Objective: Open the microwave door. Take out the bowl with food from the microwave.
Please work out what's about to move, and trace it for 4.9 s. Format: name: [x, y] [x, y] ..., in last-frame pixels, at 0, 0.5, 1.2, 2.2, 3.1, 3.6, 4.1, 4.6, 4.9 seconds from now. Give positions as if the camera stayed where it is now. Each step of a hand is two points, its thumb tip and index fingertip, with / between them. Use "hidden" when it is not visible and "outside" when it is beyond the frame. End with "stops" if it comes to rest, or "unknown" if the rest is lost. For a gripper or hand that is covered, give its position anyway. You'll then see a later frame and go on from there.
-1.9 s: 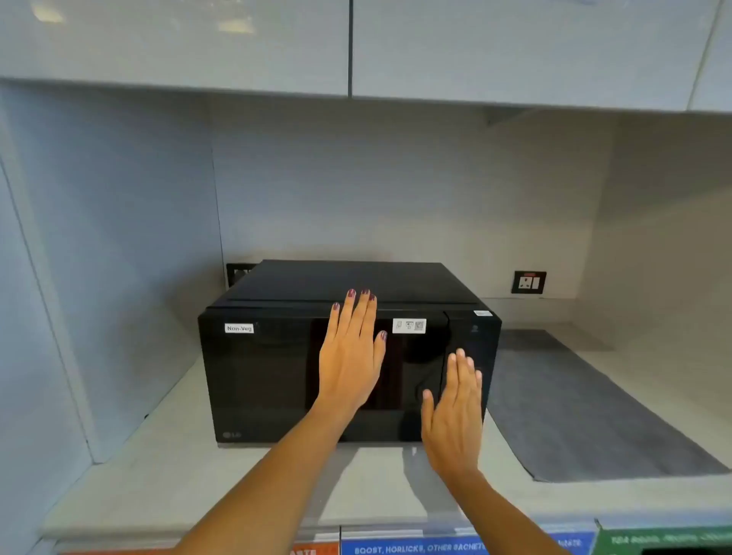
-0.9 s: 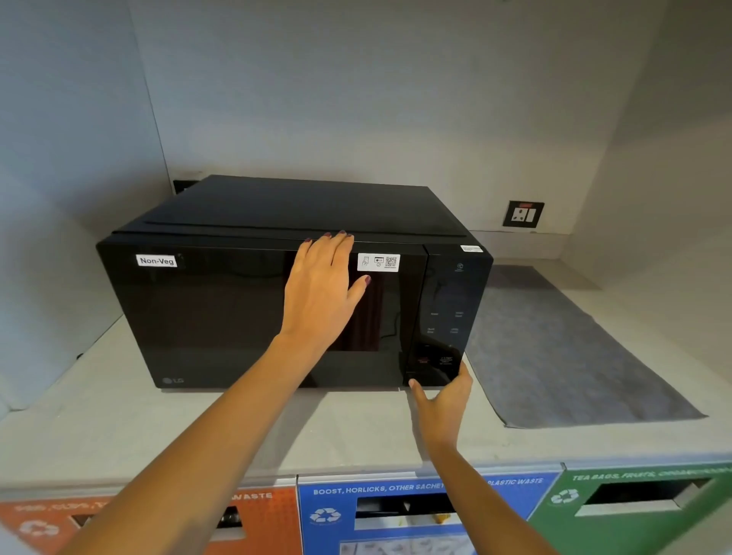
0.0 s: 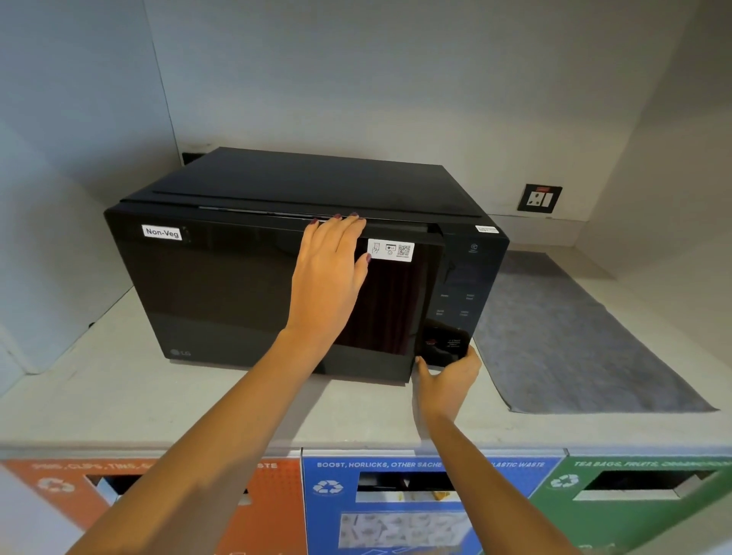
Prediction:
black microwave door: [280, 298] [276, 327] [197, 424] [36, 433] [65, 364] stops
small glass bowl with yellow food: hidden hidden [299, 268] [299, 268] [299, 268] [299, 268] [299, 266] [303, 275] [303, 290]
left hand: [366, 254]/[358, 222] [363, 262]/[353, 263] [147, 392]/[171, 402] outside [261, 320]/[233, 281] [289, 292]/[271, 257] [297, 285]/[286, 259] [300, 294]/[290, 272] [299, 318]/[291, 288]
right hand: [418, 353]/[458, 344] [453, 307]/[450, 289] [116, 321]/[79, 298] outside [315, 308]/[325, 282] [310, 288]/[327, 257] [303, 288]/[317, 261] [304, 297]/[322, 271] [303, 322]/[325, 285]

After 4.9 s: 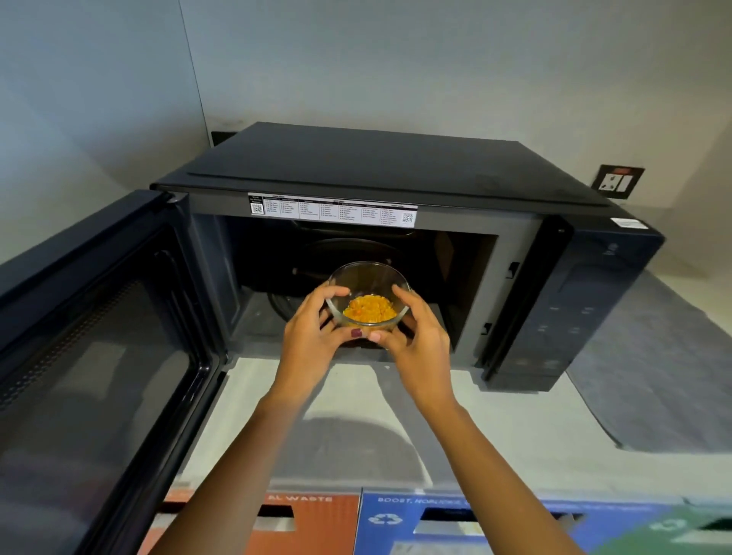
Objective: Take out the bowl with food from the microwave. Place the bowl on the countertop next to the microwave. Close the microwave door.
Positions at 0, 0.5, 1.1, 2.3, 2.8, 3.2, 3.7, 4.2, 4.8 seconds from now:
black microwave door: [101, 372] [101, 372] [101, 372] [101, 372] [101, 372] [101, 372] [101, 372] [101, 372] [121, 428]
small glass bowl with yellow food: [368, 296] [462, 373] [692, 409] [642, 321] [646, 322] stops
left hand: [361, 330]/[352, 293] [452, 409]/[440, 365] [667, 440]/[677, 394] [643, 337]/[629, 311] [642, 335]/[616, 296] [666, 324]/[669, 308] [649, 354]/[670, 331] [401, 442]/[385, 341] unknown
right hand: [368, 334]/[392, 289] [463, 419]/[496, 365] [678, 464]/outside [650, 348]/[664, 324] [650, 345]/[669, 319] [707, 328]/[715, 311] [712, 360]/[729, 328] [399, 432]/[405, 358] outside

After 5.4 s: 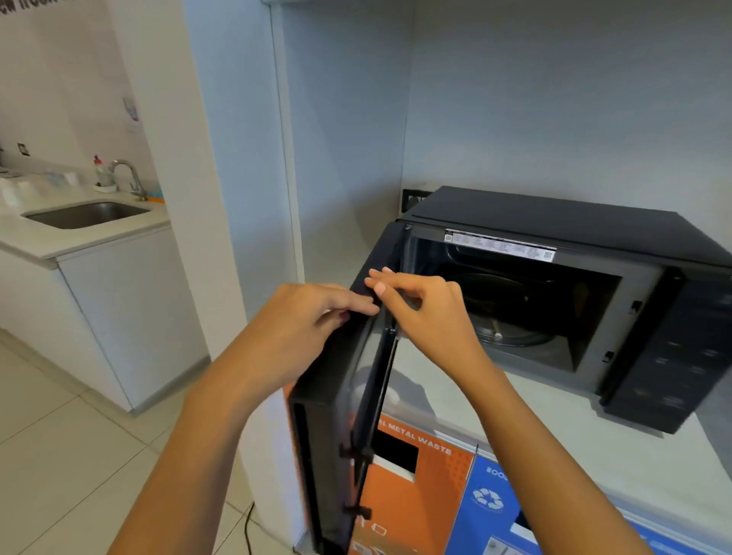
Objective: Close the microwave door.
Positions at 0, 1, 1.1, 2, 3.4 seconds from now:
black microwave door: [360, 372] [485, 335] [489, 327] [480, 308] [482, 308]
left hand: [347, 309]/[384, 302] [578, 305]/[588, 274] [580, 297]/[592, 266] [565, 270]/[570, 239] [560, 263]/[572, 237]
right hand: [376, 287]/[367, 277] [622, 315]/[620, 285] [631, 310]/[626, 278] [630, 290]/[635, 249] [623, 287]/[637, 253]

